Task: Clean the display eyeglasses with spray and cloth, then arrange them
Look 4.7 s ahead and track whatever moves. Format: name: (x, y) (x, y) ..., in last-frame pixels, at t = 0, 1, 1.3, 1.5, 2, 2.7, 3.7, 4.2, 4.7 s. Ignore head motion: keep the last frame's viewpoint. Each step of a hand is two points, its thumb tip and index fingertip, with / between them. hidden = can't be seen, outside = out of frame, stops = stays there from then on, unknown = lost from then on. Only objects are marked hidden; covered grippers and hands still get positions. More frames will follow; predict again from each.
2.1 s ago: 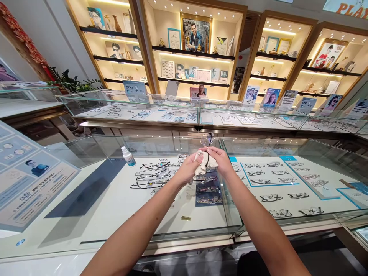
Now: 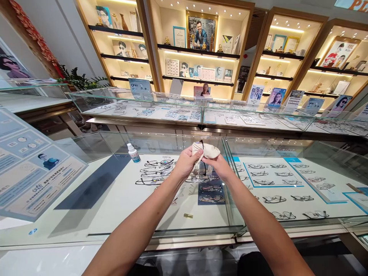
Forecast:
black-rimmed eyeglasses: (203, 153) (203, 155) (199, 155) (203, 155) (201, 150) (211, 156) (232, 139) (219, 142) (230, 138)
cream cleaning cloth: (206, 152) (203, 150) (201, 155) (202, 151) (199, 149) (207, 144) (216, 155) (210, 163) (214, 177)
left hand: (205, 150)/(206, 148) (199, 147)/(202, 149) (196, 143)/(198, 151) (198, 145)/(200, 149) (191, 138)/(198, 144) (206, 157)/(213, 142) (212, 163)/(221, 155) (208, 154)/(212, 153) unknown
right hand: (200, 160)/(200, 153) (201, 158)/(200, 158) (195, 164)/(196, 156) (200, 159)/(199, 158) (203, 156)/(201, 156) (209, 152)/(209, 156) (229, 142)/(228, 142) (221, 144)/(219, 145) (232, 139)/(230, 140)

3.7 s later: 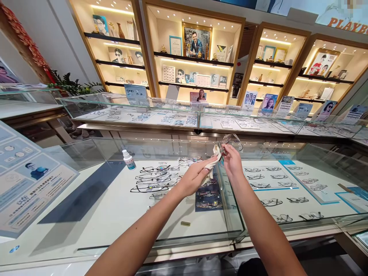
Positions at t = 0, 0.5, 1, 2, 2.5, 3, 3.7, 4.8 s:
black-rimmed eyeglasses: (228, 144) (216, 147) (226, 143) (219, 146) (206, 156) (206, 155) (199, 149) (210, 112)
cream cleaning cloth: (213, 159) (207, 167) (211, 180) (220, 213) stops
left hand: (209, 168)/(218, 160) (206, 159)/(209, 158) unknown
right hand: (225, 146)/(225, 146) (217, 149)/(216, 150) (228, 143)/(226, 145) (220, 148)/(219, 151) (211, 156)/(209, 162) (211, 156)/(211, 155) (209, 156)/(216, 143) (223, 122)/(233, 107)

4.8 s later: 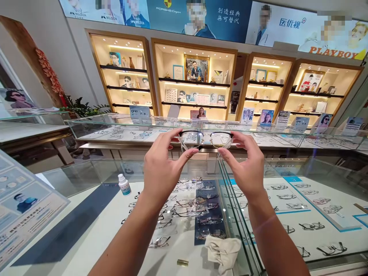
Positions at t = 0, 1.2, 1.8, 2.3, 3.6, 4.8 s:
right hand: (220, 149)/(229, 133) (221, 150)/(230, 131) (218, 152)/(227, 131) (218, 149)/(223, 130) (225, 141)/(225, 134) (229, 141)/(221, 137)

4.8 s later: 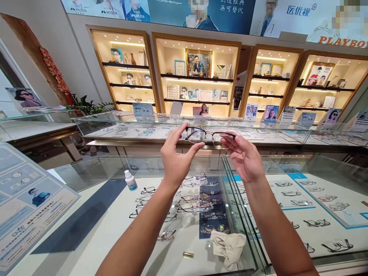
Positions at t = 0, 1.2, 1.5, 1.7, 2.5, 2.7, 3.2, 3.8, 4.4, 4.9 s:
black-rimmed eyeglasses: (209, 136) (209, 144) (210, 147) (210, 147) (206, 143) (207, 153) (200, 181) hidden hidden hidden
clear-framed eyeglasses: hidden hidden hidden hidden hidden hidden hidden hidden (200, 181) (211, 158)
left hand: (203, 142)/(189, 123) (210, 154)/(210, 132) (211, 157)/(209, 133) (210, 154)/(206, 129) (212, 150)/(207, 153) (206, 157)/(204, 162) (194, 186)/(196, 186) (193, 191)/(195, 189) (194, 186)/(194, 183) (209, 159)/(206, 162)
right hand: (235, 137)/(227, 133) (216, 151)/(216, 153) (215, 154)/(216, 156) (216, 151)/(217, 152) (209, 156)/(204, 149) (215, 152)/(213, 155) (216, 156)/(237, 171) (215, 156)/(236, 171) (215, 152)/(235, 172) (221, 147)/(230, 172)

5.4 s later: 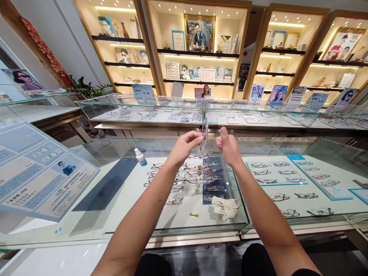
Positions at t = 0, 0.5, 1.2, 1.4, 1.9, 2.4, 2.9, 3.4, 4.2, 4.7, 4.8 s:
clear-framed eyeglasses: (204, 136) (204, 156) (202, 156) (204, 156) (205, 155) (198, 155) (204, 156) (206, 155) (212, 152) (216, 149) (216, 150)
small white spray bottle: (140, 157) (140, 157) (140, 157) (140, 157) (140, 157) (140, 157) (140, 157) (140, 157) (140, 155) (170, 144) (177, 146)
left hand: (205, 139)/(203, 140) (205, 155)/(203, 156) (203, 155)/(200, 157) (204, 157)/(201, 159) (205, 157)/(203, 159) (195, 150)/(194, 152) (205, 157)/(202, 159) (194, 152)/(193, 147) (149, 148)/(142, 147) (165, 139)/(167, 140) (173, 140)/(175, 142)
right hand: (220, 129)/(224, 149) (208, 161)/(208, 161) (220, 151)/(218, 150) (225, 149)/(225, 142) (212, 159)/(204, 152) (215, 157)/(211, 157) (206, 161)/(204, 155) (209, 159)/(206, 159) (213, 156)/(210, 157) (215, 153)/(212, 154) (215, 152)/(212, 153)

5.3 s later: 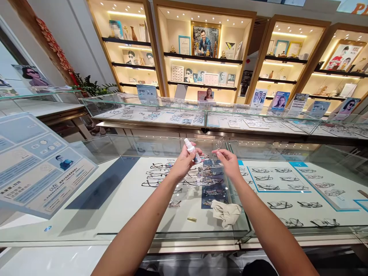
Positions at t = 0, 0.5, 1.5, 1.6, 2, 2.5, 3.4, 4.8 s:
clear-framed eyeglasses: (215, 153) (210, 154) (215, 152) (215, 153) (219, 152) (218, 152) (224, 148) (224, 149)
cream cleaning cloth: (226, 212) (226, 212) (226, 212) (226, 212) (226, 212) (226, 212) (226, 212) (204, 163)
small white spray bottle: (193, 151) (192, 157) (199, 160) (196, 157) (159, 146) (143, 155) stops
left hand: (198, 150)/(196, 146) (189, 144)/(196, 160) (205, 157)/(202, 163) (200, 154)/(200, 160) (165, 148)/(162, 143) (150, 160)/(141, 151) (234, 204)/(235, 193) (202, 149)/(201, 154)
right hand: (216, 153)/(213, 154) (212, 158)/(208, 160) (216, 154)/(213, 157) (217, 153)/(213, 156) (219, 153)/(216, 155) (220, 153)/(217, 154) (224, 149)/(222, 151) (224, 150)/(221, 151)

